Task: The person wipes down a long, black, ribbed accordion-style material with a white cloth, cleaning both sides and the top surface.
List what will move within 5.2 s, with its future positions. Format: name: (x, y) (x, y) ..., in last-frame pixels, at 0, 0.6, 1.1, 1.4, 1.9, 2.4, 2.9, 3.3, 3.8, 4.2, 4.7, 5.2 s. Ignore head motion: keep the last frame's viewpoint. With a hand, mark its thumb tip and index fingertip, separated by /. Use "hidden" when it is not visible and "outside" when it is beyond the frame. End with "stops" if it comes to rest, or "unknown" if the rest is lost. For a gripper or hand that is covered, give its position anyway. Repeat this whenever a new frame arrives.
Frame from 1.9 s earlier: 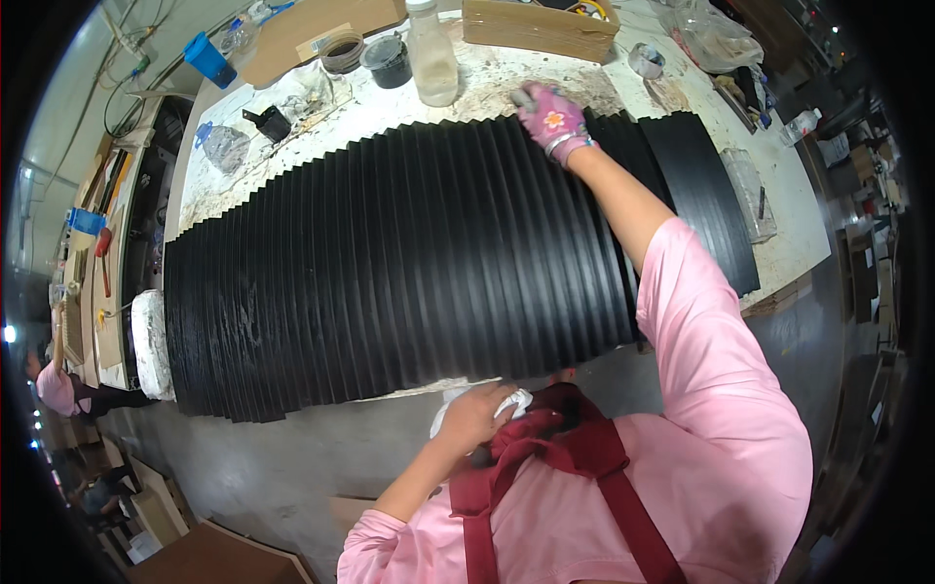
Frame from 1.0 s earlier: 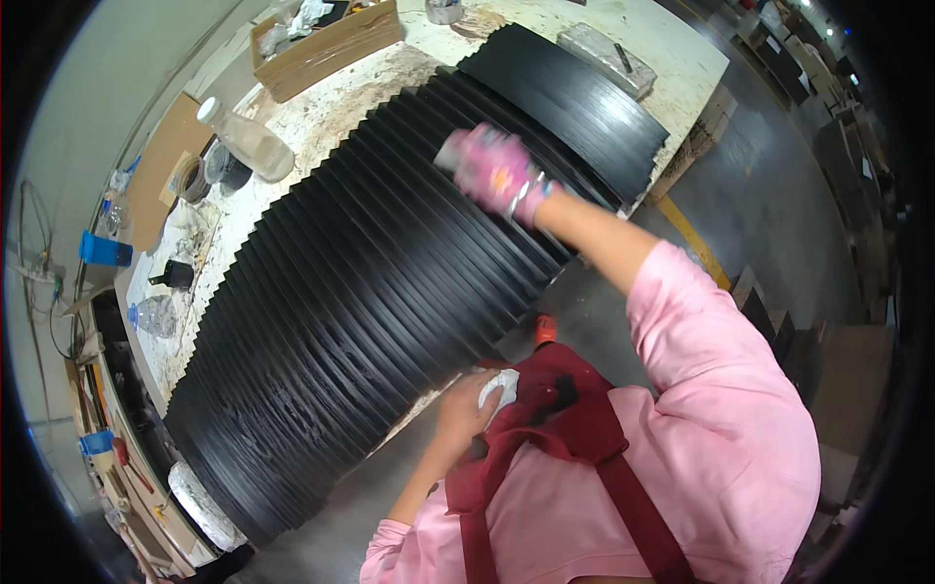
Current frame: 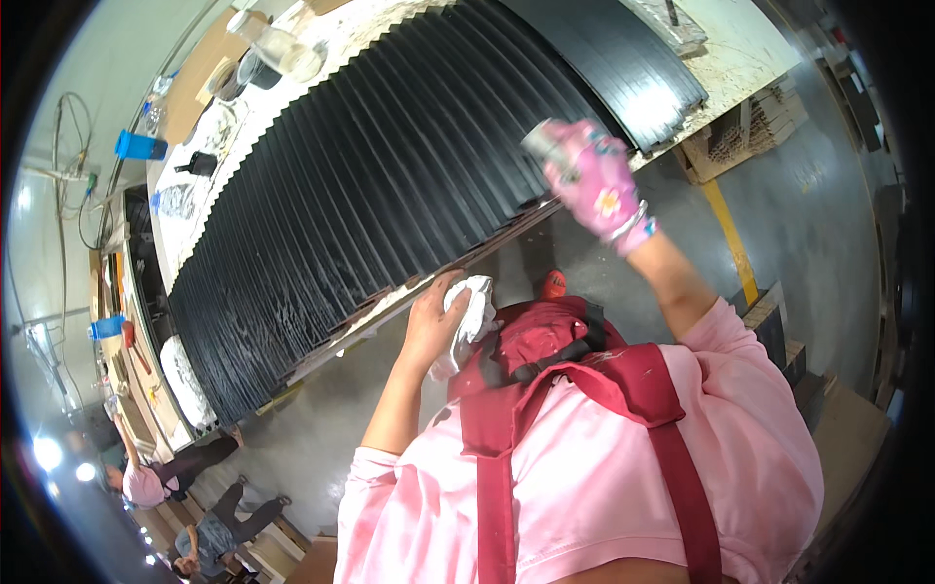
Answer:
white cloth: (469, 312) (375, 362) (355, 376) (355, 378) (290, 458) (237, 414) (233, 406) (229, 401) (227, 398) (236, 438) (285, 433) (290, 459)
small grey sanding block: (541, 142) (398, 279) (390, 172) (337, 139) (320, 124) (261, 202) (225, 191) (212, 204) (198, 275) (204, 286) (260, 410) (201, 213)
left hand: (466, 295)/(458, 276) (375, 361)/(378, 341) (355, 388)/(361, 369) (354, 391)/(353, 373) (256, 455)/(256, 456) (220, 404)/(218, 400) (221, 399)/(218, 395) (221, 398)/(217, 393) (222, 394)/(217, 389) (217, 442)/(213, 437) (261, 452)/(259, 440) (265, 479)/(265, 467)
right hand: (539, 178)/(536, 152) (412, 291)/(403, 261) (376, 205)/(370, 181) (329, 180)/(319, 158) (315, 145)/(313, 125) (263, 195)/(256, 188) (228, 210)/(221, 206) (207, 225)/(205, 219) (201, 284)/(198, 278) (208, 293)/(203, 290) (262, 403)/(252, 404) (195, 226)/(200, 209)

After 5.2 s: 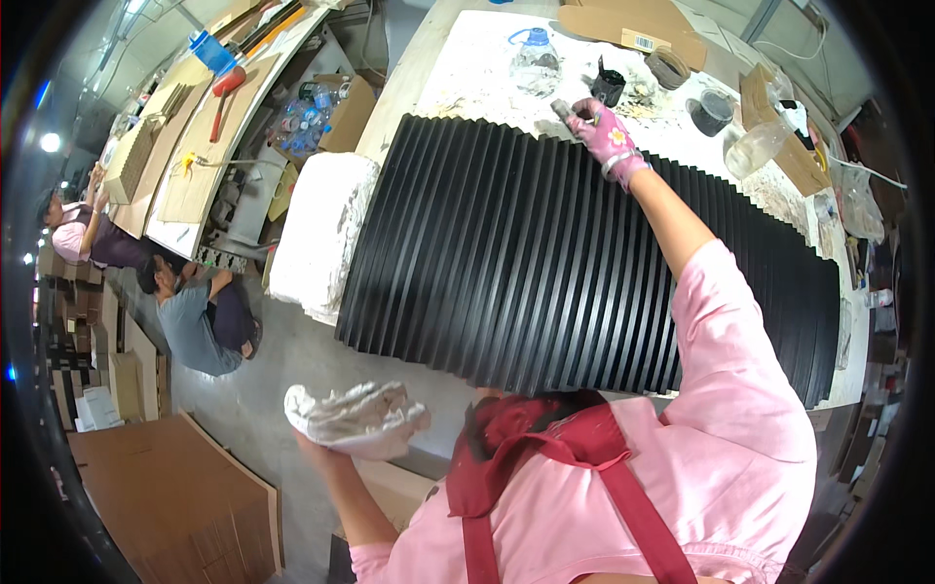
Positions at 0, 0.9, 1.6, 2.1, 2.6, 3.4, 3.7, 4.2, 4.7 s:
white cloth: (355, 416) (456, 297) (425, 254) (384, 168) (437, 131) (382, 242) (415, 233) (447, 174) (436, 328)
long row of black slats: (621, 266) (621, 266) (621, 266) (621, 266) (621, 266) (596, 243) (593, 267) (602, 272) (597, 253)
left hand: (295, 413)/(300, 394) (379, 350)/(358, 321) (375, 337)/(337, 329) (373, 342)/(338, 334) (370, 333)/(339, 325) (369, 366)/(386, 335) (360, 379)/(387, 346) (381, 387)/(413, 362) (384, 390)/(423, 361)
right hand: (564, 119)/(573, 111) (459, 292)/(453, 245) (416, 303)/(387, 310) (394, 152)/(380, 140) (420, 115)/(426, 113) (424, 260)/(393, 225) (409, 179)/(393, 158) (482, 158)/(454, 129) (475, 309)/(442, 284)

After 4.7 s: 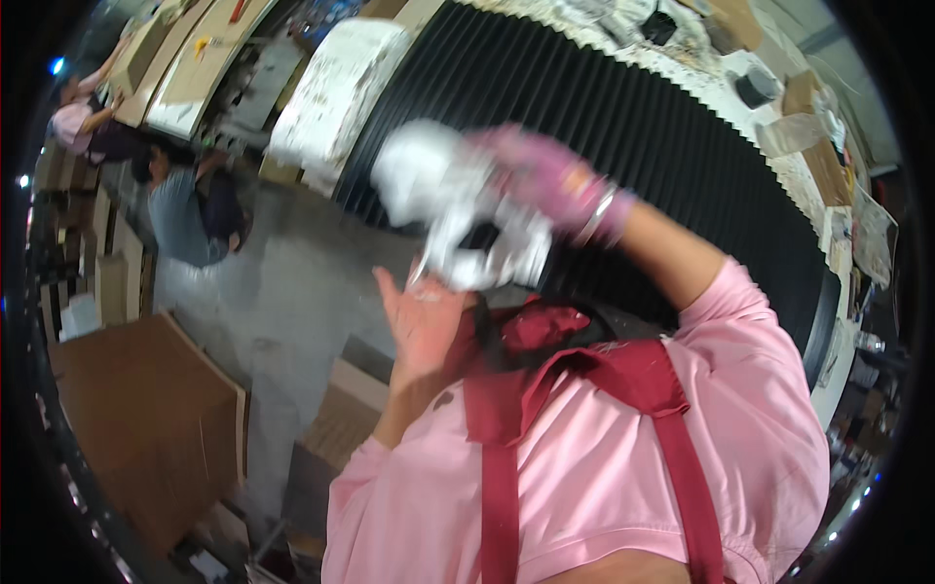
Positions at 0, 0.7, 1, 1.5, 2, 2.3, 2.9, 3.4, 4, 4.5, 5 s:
white cloth: (450, 197) (486, 194) (487, 165) (466, 179) (557, 84) (504, 147) (468, 271) (492, 247) (605, 113) (609, 212) (622, 189)
long row of black slats: (621, 175) (635, 181) (629, 183) (630, 172) (631, 185) (633, 165) (627, 180) (624, 183) (642, 210) (649, 206) (649, 230)
left hand: (376, 268)/(424, 242) (406, 269)/(451, 243) (400, 276)/(448, 249) (452, 273)/(454, 242) (508, 281)/(461, 244) (507, 277)/(471, 244) (515, 308)/(481, 268) (507, 306)/(470, 266) (450, 291)/(459, 259) (470, 290)/(470, 261) (494, 305)/(496, 268)
right hand: (498, 183)/(465, 152) (498, 243)/(490, 233) (511, 153)/(480, 122) (493, 204)/(480, 193) (567, 64)/(554, 36) (528, 184)/(503, 166) (524, 281)/(487, 276) (535, 251)/(489, 234) (642, 122)/(613, 89) (646, 205)/(620, 153) (680, 173)/(646, 131)

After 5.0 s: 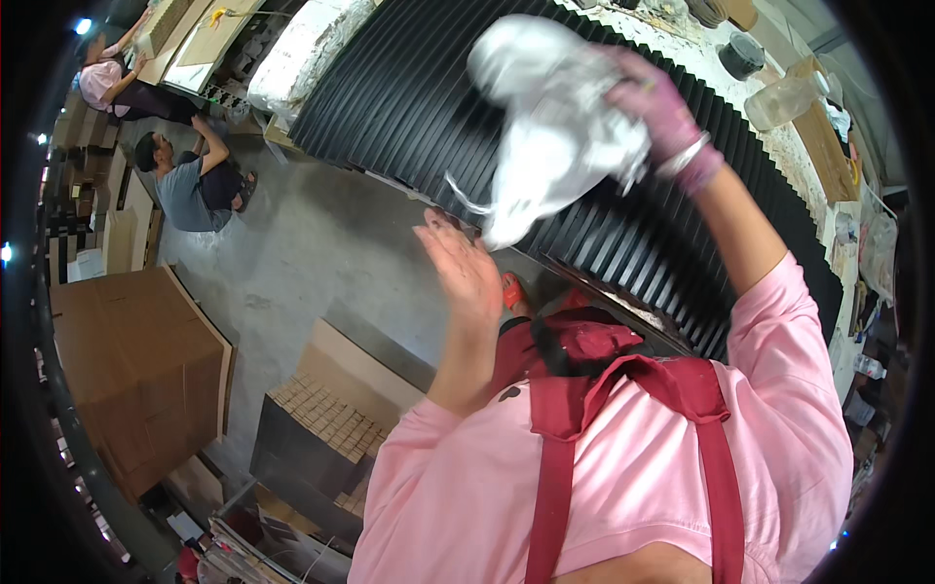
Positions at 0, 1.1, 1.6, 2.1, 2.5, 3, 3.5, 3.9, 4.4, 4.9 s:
white cloth: (548, 117) (659, 123) (641, 122) (657, 128) (655, 115) (677, 128) (699, 161) (660, 344) (681, 356) (710, 338)
long row of black slats: (614, 190) (648, 211) (625, 197) (635, 197) (668, 217) (682, 218) (698, 234) (689, 214) (710, 219) (684, 204)
left hand: (412, 230)/(434, 206) (476, 270)/(506, 242) (503, 274)/(523, 243) (503, 281)/(533, 247) (520, 289)/(553, 261) (525, 291)/(561, 263) (547, 300)/(577, 277) (572, 309)/(601, 279) (651, 351)/(647, 311) (623, 330)/(646, 307)
right hand: (608, 95)/(579, 62) (706, 98)/(690, 67) (656, 148)/(641, 119) (656, 175)/(640, 149) (690, 110)/(672, 77) (717, 127)/(701, 87) (748, 142)/(730, 103) (698, 335)/(669, 310) (716, 324)/(693, 295) (756, 316)/(729, 287)

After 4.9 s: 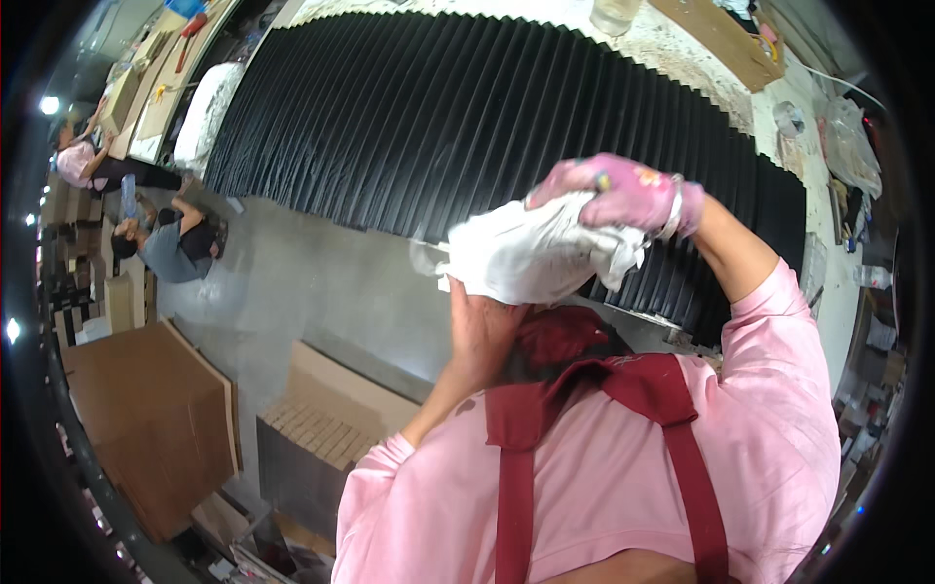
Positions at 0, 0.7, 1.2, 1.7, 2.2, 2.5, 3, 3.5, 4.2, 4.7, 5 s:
white cloth: (529, 248) (528, 303) (576, 174) (584, 292) (606, 288) (607, 178) (642, 126) (674, 153) (721, 276) (739, 267) (718, 265)
long row of black slats: (504, 131) (554, 141) (595, 138) (545, 150) (561, 146) (563, 175) (589, 177) (598, 189) (611, 178) (631, 202) (640, 179)
left hand: (449, 270)/(495, 246) (473, 298)/(500, 265) (527, 299)/(544, 235) (494, 291)/(533, 265) (502, 313)/(541, 288) (537, 298)/(564, 278) (559, 306)/(591, 297) (574, 309)/(604, 298) (631, 327)/(643, 321) (668, 339)/(680, 339) (674, 343)/(684, 339)
right hand: (588, 206)/(537, 185) (565, 285)/(522, 259) (622, 186)/(597, 120) (619, 258)/(582, 232) (645, 265)/(609, 239) (642, 218)/(621, 193) (663, 173)/(650, 147) (690, 188)/(675, 178) (747, 256)/(732, 237) (766, 274)/(756, 244) (744, 266)/(735, 243)

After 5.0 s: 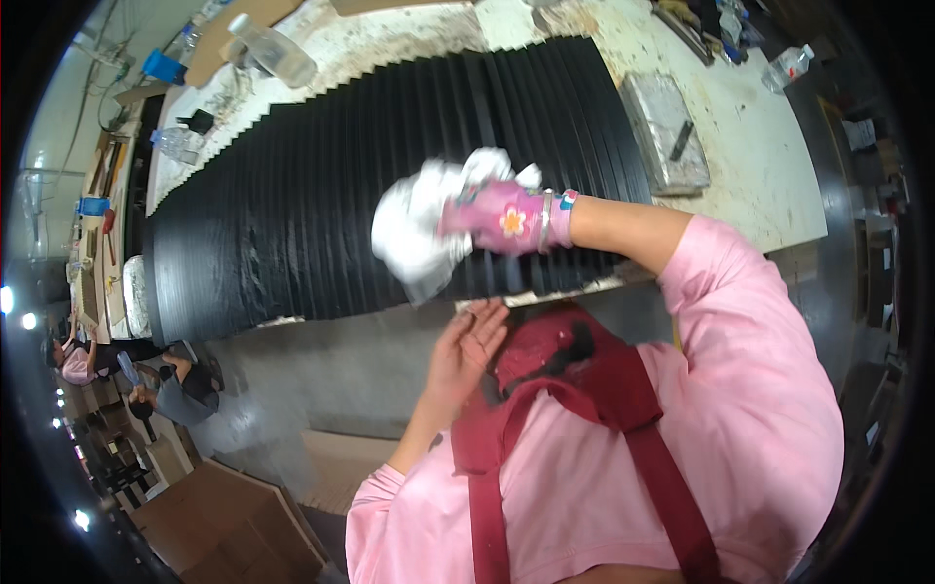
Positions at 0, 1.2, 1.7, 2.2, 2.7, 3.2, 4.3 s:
white cloth: (428, 222) (619, 69) (608, 124) (582, 239) (334, 178) (265, 167) (285, 136)
long row of black slats: (365, 190) (428, 175) (409, 191) (394, 173) stops
left hand: (465, 314)/(482, 303) (621, 299)/(620, 285) (616, 292)/(611, 272) (553, 246)/(570, 234) (305, 169)/(311, 159) (272, 163)/(240, 133) (524, 215)/(559, 167)
right hand: (474, 195)/(439, 184) (585, 69)/(562, 44) (610, 152)/(583, 134) (602, 241)/(571, 225) (577, 210)/(559, 154) (656, 236)/(674, 214) (621, 235)/(645, 215)

